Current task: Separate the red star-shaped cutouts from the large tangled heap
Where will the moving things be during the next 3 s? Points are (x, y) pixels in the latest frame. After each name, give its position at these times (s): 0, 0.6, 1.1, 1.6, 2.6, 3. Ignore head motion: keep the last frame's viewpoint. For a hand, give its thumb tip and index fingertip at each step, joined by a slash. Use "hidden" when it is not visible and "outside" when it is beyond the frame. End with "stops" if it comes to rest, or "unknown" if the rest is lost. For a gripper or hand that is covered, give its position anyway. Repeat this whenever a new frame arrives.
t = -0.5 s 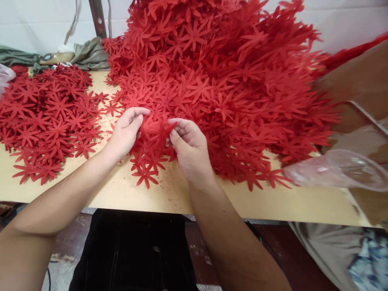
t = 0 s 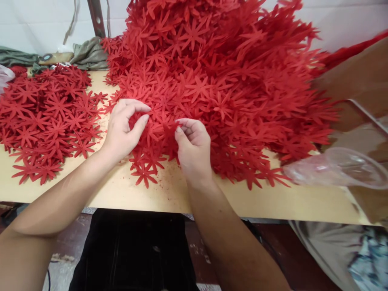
left hand: (150, 119)/(150, 114) (162, 130)/(157, 137) (172, 136)/(168, 130) (147, 112)/(139, 112) (163, 137)/(160, 133) (164, 141)/(157, 134)
right hand: (176, 128)/(177, 124) (162, 128)/(165, 135) (169, 124)/(169, 143) (165, 127)/(170, 135) (162, 134)/(165, 132) (156, 141)/(161, 135)

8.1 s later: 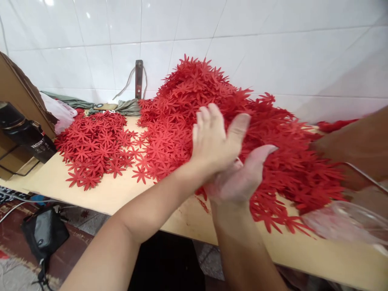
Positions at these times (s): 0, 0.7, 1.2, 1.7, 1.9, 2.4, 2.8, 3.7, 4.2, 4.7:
thick stack of red star cutouts: hidden hidden hidden hidden (199, 149) (176, 146) (186, 141) (186, 145) (188, 147) (191, 140)

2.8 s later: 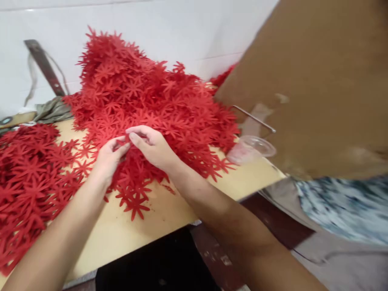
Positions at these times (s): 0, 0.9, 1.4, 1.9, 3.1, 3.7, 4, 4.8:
thick stack of red star cutouts: (129, 142) (131, 145) (133, 148) (133, 139) (137, 139) (136, 138) (138, 139) (131, 138)
left hand: (135, 143)/(129, 140) (128, 141)/(128, 137) (130, 141)/(131, 140) (133, 139)/(130, 137) (132, 140)/(123, 138) (131, 134)/(126, 143) (134, 139)/(130, 135) (125, 137)/(122, 142)

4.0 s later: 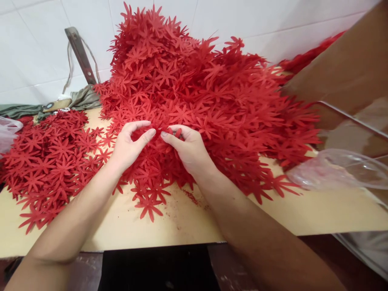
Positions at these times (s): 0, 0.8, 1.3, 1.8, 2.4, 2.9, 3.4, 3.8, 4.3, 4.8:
thick stack of red star cutouts: (160, 133) (152, 131) (154, 133) (153, 136) (156, 140) (155, 138) (155, 135) (165, 132) (165, 134) (159, 140)
left hand: (156, 132)/(151, 128) (146, 130)/(142, 134) (154, 130)/(139, 139) (139, 129)/(135, 126) (153, 132)/(148, 137) (145, 130)/(141, 134) (152, 128)/(135, 139) (136, 128)/(132, 117) (169, 138)/(163, 128) (137, 121)/(138, 127)
right hand: (159, 135)/(163, 134) (155, 137)/(157, 128) (156, 137)/(158, 127) (157, 139)/(160, 136) (149, 144)/(157, 148) (158, 136)/(164, 148) (151, 142)/(152, 131) (165, 131)/(167, 130) (163, 127)/(176, 146) (154, 142)/(161, 148)

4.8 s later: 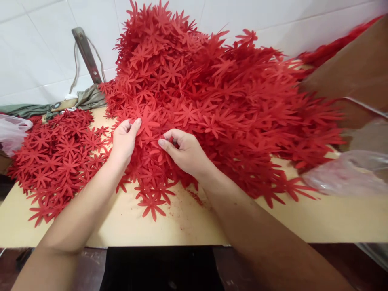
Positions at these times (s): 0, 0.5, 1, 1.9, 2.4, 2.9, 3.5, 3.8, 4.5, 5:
thick stack of red star cutouts: (162, 139) (173, 122) (163, 135) (173, 131) (169, 130) (176, 129) (168, 130) (167, 130) (173, 127) (173, 126)
left hand: (141, 119)/(142, 125) (169, 120)/(162, 122) (157, 111)/(149, 122) (155, 114)/(145, 123) (140, 116)/(142, 109) (176, 133)/(171, 128) (171, 127)/(169, 127) (166, 121)/(154, 132) (174, 125)/(165, 133) (169, 123)/(161, 132)
right hand: (158, 140)/(165, 147) (173, 128)/(175, 128) (161, 138)/(164, 134) (174, 123)/(173, 128) (172, 125)/(171, 127) (179, 120)/(177, 130) (168, 129)/(171, 137) (158, 137)/(165, 136) (170, 127)/(173, 132) (174, 124)/(172, 125)

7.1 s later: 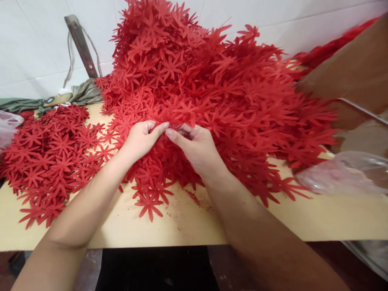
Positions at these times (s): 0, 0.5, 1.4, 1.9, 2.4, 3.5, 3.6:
thick stack of red star cutouts: (171, 126) (170, 125) (172, 126) (179, 120) (178, 122) (173, 128) (173, 129)
red star cutout: hidden hidden hidden hidden hidden (168, 115) (153, 106)
left hand: (171, 123)/(154, 138) (164, 124)/(158, 125) (175, 126)/(168, 128) (164, 120)/(154, 123) (161, 115)/(150, 124) (164, 115)/(158, 118) (153, 110)/(148, 109)
right hand: (165, 130)/(168, 134) (163, 130)/(168, 135) (171, 123)/(175, 137) (178, 118)/(180, 130) (178, 118)/(188, 136) (170, 128)/(174, 135) (172, 125)/(176, 132)

